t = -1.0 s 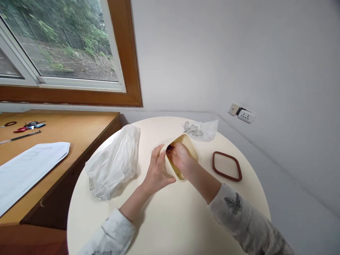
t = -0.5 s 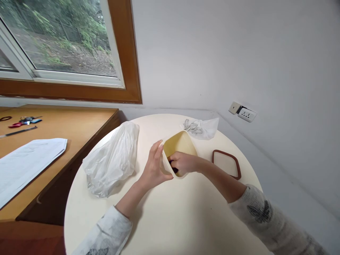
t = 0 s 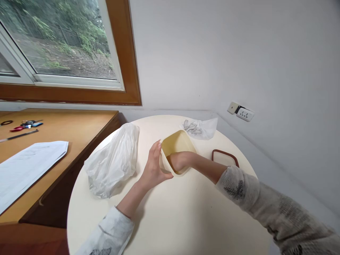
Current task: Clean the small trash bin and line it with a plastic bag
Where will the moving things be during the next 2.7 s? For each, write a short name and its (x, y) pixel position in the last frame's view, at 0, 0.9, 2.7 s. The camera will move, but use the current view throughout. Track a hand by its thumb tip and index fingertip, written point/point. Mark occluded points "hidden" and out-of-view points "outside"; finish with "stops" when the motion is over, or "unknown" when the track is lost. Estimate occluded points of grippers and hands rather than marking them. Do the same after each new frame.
small cream plastic bin: (177, 152) (179, 154) (166, 144)
purple cleaning cloth: (173, 157) (171, 145) (144, 151)
left hand: (170, 170)/(161, 144) (172, 172)/(164, 145) (165, 159)/(153, 142)
right hand: (176, 173)/(174, 172) (179, 161)/(176, 158) (155, 161)/(144, 150)

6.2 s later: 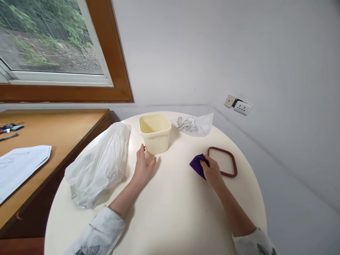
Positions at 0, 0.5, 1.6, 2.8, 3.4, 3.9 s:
purple cleaning cloth: (199, 165) (192, 167) (183, 159) (171, 166) (155, 183) (154, 201)
brown square bin rim ring: (223, 161) (213, 162) (172, 183) (173, 187) (174, 184) (170, 180)
left hand: (156, 157)/(145, 142) (153, 164)/(153, 156) (155, 172)/(155, 171) (160, 167)/(166, 164) (159, 167)/(164, 165) (157, 164)/(159, 163)
right hand: (200, 160)/(198, 161) (195, 166)/(192, 168) (186, 155)/(186, 154) (174, 174)/(165, 163) (162, 192)/(146, 188) (162, 206)/(150, 217)

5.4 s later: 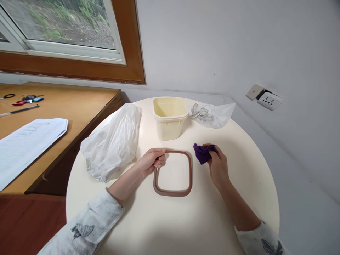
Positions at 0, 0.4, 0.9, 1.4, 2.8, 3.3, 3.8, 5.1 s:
purple cleaning cloth: (203, 152) (188, 159) (188, 166) (188, 174) (200, 168) (220, 163) (239, 167) (218, 149)
brown square bin rim ring: (173, 172) (172, 173) (169, 161) (170, 159) (177, 157) (200, 151) (219, 150) (221, 153)
left hand: (167, 152)/(164, 156) (167, 151)/(164, 154) (158, 145)/(156, 146) (158, 143)/(156, 145) (163, 143)/(162, 148) stops
right hand: (209, 150)/(204, 147) (195, 162)/(184, 157) (193, 164)/(184, 166) (190, 168)/(184, 174) (194, 156)/(196, 164) (216, 153)/(221, 162) (235, 157)/(237, 164) (219, 142)/(221, 133)

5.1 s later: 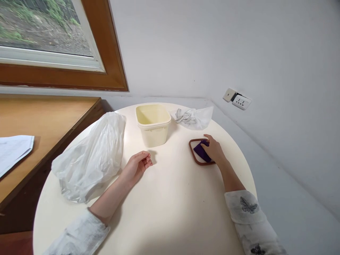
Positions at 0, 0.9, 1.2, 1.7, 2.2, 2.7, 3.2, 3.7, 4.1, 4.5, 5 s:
large white plastic bag: (91, 159) (91, 159) (105, 157) (145, 168) (151, 164) (144, 159) (157, 162) (155, 164) (151, 162) (149, 163) (145, 165)
left hand: (149, 153)/(149, 157) (99, 148)/(95, 141) (104, 160)/(98, 152) (111, 155)/(116, 145) (128, 163)/(132, 159) (120, 160)/(123, 161) (140, 176)/(137, 177) (132, 168)/(133, 174) (128, 169)/(135, 167) (124, 164)/(129, 164) (122, 161)/(123, 166)
right hand: (203, 144)/(204, 135) (165, 175)/(155, 176) (150, 181)/(141, 173) unknown

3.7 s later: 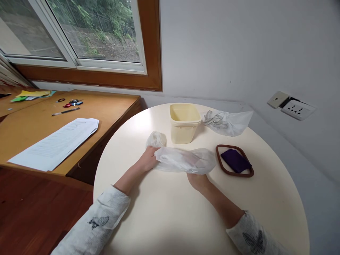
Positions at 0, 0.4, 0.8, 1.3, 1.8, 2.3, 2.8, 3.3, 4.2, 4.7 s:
large white plastic bag: (182, 157) (178, 155) (176, 155) (173, 156) (178, 158) (181, 160) (180, 157) (175, 164) (197, 129) (235, 32)
left hand: (161, 156)/(161, 161) (157, 156)/(162, 156) (154, 151)/(158, 153) (153, 148)/(153, 153) (170, 158)/(169, 159) (164, 160)/(168, 153) (164, 161)/(169, 161) (155, 156)/(161, 153) (155, 155)/(156, 157) (158, 147)/(151, 155)
right hand: (185, 162)/(180, 155) (197, 153)/(195, 161) (196, 155)/(200, 165) (200, 160)/(202, 168) (186, 167)/(180, 152) (206, 167)/(196, 159) (181, 171)/(178, 155) (196, 174)/(190, 176) (226, 120)/(221, 117) (299, 4)/(319, 15)

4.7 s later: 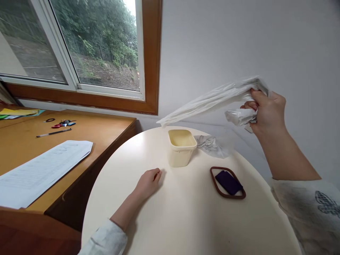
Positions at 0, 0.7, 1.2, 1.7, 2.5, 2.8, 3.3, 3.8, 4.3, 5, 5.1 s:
small cream plastic bin: (182, 147) (182, 147) (182, 147) (182, 147) (184, 147) (186, 157) (189, 167) stops
large white plastic bag: (220, 97) (198, 123) (182, 130) (188, 166) (184, 168) (186, 184) (188, 201) (184, 197) (203, 201) (202, 181) (201, 180)
left hand: (161, 172)/(154, 180) (162, 174)/(157, 182) (162, 174)/(157, 182) (162, 173)/(157, 181) (177, 163)/(172, 147) (179, 175)/(176, 159) (178, 189)/(175, 168) (177, 243)/(181, 212) (166, 205)/(165, 203) (159, 181)/(158, 172) (161, 179)/(156, 169)
right hand: (251, 91)/(261, 98) (208, 113)/(209, 117) (189, 127)/(189, 129) (198, 136)/(194, 134) (194, 158)/(188, 149) (197, 167)/(190, 161) (201, 183)/(193, 172) (199, 234)/(195, 205) (222, 196)/(219, 194) (234, 172)/(235, 173) (233, 171)/(234, 172)

